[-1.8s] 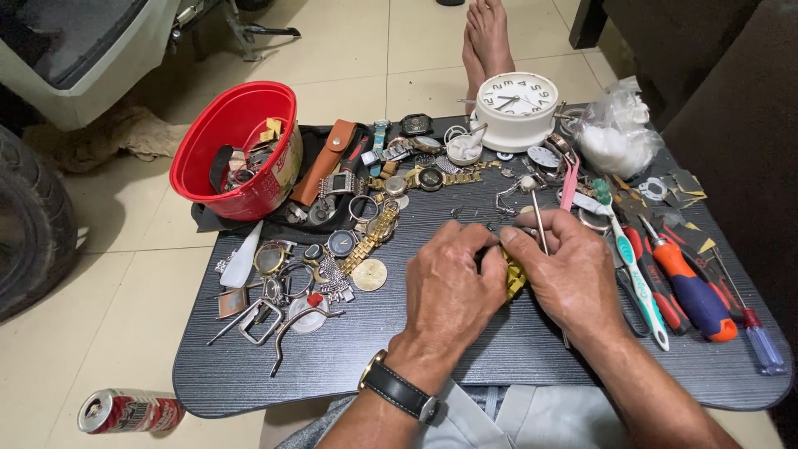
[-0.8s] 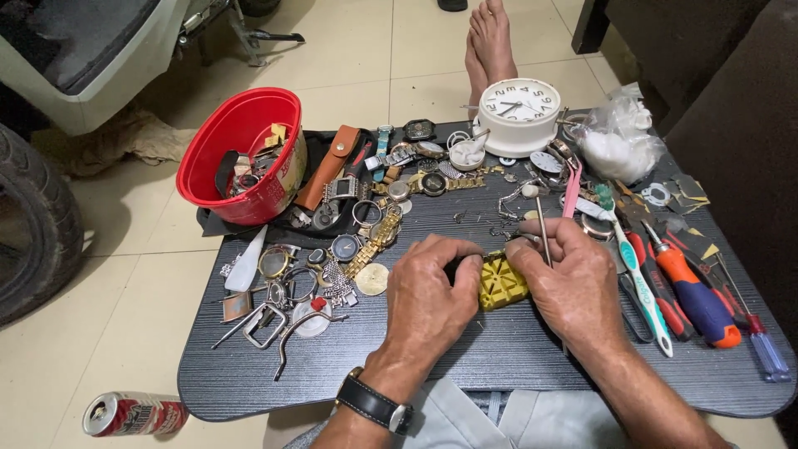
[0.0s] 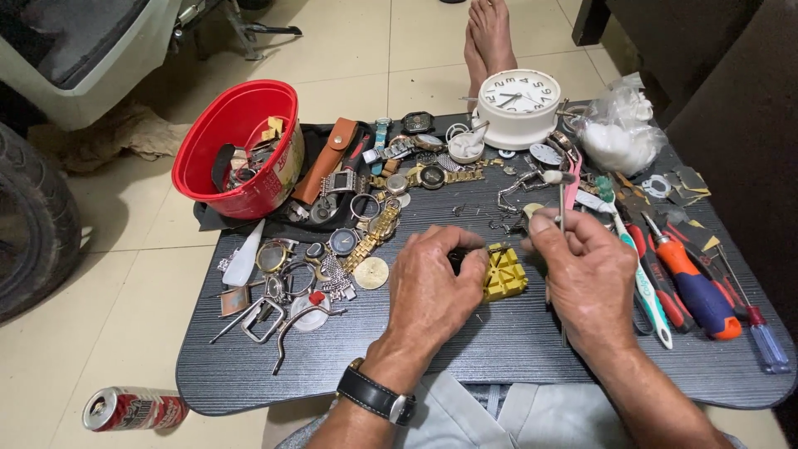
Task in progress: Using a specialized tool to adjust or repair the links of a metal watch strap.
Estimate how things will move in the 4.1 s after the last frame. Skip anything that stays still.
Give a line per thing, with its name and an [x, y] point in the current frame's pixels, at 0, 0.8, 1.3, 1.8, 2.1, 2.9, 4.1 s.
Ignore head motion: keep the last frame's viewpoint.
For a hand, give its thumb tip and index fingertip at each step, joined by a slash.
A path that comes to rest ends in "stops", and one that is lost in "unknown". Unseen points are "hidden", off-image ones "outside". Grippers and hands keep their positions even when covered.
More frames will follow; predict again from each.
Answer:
small watchmaker's hammer: [562, 220] [571, 225] [542, 228] stops
metal watch strap: [461, 256] [483, 251] [496, 248] stops
thin metal pin punch: hidden [487, 213] [469, 222] [478, 228] [481, 230] [480, 229] [475, 229]
left hand: [472, 258]/[482, 246] [480, 230]/[488, 211] [474, 232]/[478, 222] [483, 237]/[487, 233] [488, 239]/[490, 236] [485, 238]/[489, 232] [480, 238]/[486, 230]
right hand: [538, 220]/[538, 213] [539, 232]/[540, 229] [512, 249]/[521, 235] stops

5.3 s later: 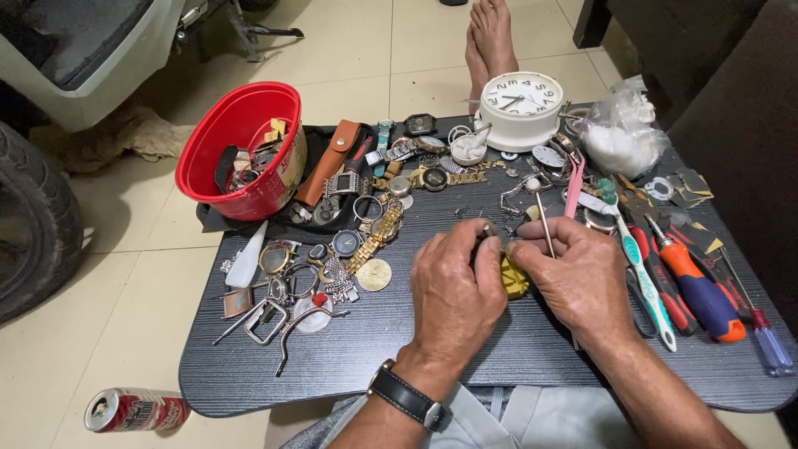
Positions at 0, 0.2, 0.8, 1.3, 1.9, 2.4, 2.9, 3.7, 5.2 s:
small watchmaker's hammer: [545, 229] [545, 229] [530, 235] [545, 227] [555, 225] [533, 244] [533, 241] [533, 237] [530, 227]
yellow watch band holder block: [512, 276] [512, 276] [512, 276] [512, 276] [512, 276] [512, 276] [508, 276] [496, 274] [496, 275]
thin metal pin punch: [486, 231] [497, 232] [502, 230] [503, 231] [502, 232] [498, 236] hidden hidden [460, 217]
left hand: [489, 237]/[495, 230] [494, 239]/[501, 234] [497, 244]/[499, 234] [499, 246]/[502, 236] [498, 249]/[500, 237] [495, 251]/[498, 245] [483, 257]/[487, 239] [455, 270]/[461, 246] [463, 236]/[467, 236]
right hand: [517, 253]/[525, 232] [519, 246]/[525, 229] [535, 260]/[536, 246] [556, 255]/[556, 245] [575, 252]/[570, 231] [550, 271]/[546, 263] [517, 261]/[523, 258] [517, 262]/[522, 258] [508, 250]/[508, 241]

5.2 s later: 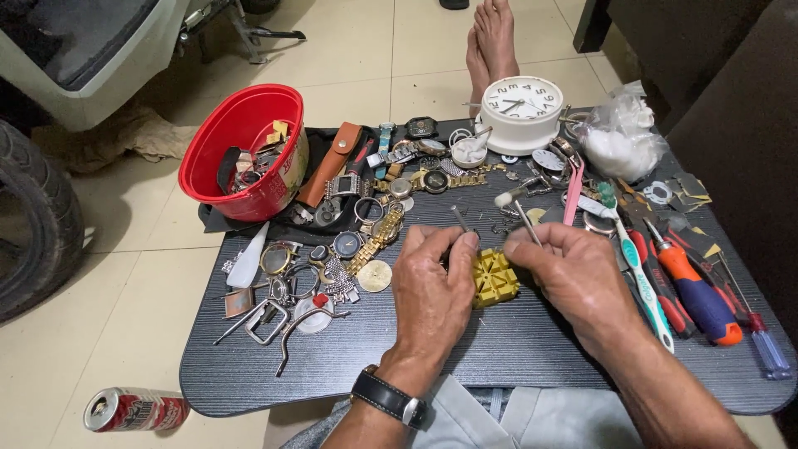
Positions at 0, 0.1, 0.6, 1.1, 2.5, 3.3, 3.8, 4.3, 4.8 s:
small watchmaker's hammer: [530, 229] [530, 226] [527, 216] [516, 224] [539, 213] [548, 210] [550, 230] [548, 231] [562, 222]
yellow watch band holder block: [493, 277] [493, 277] [493, 277] [512, 279] stops
thin metal pin punch: [461, 220] [464, 219] [475, 218] [490, 225] hidden hidden hidden hidden [536, 219]
left hand: [463, 238]/[468, 238] [466, 236]/[470, 234] [474, 234]/[480, 234] [488, 248]/[494, 247] [480, 242]/[488, 244] [481, 235]/[492, 230] [494, 255]/[498, 255] [492, 258]/[499, 252] [483, 257]/[498, 247]
right hand: [509, 253]/[508, 244] [507, 245]/[498, 236] [504, 237]/[497, 223] [489, 237]/[490, 223] [502, 230]/[512, 225] [511, 223]/[520, 217] [512, 257]/[522, 241] [514, 260]/[524, 244] [525, 234]/[533, 217]

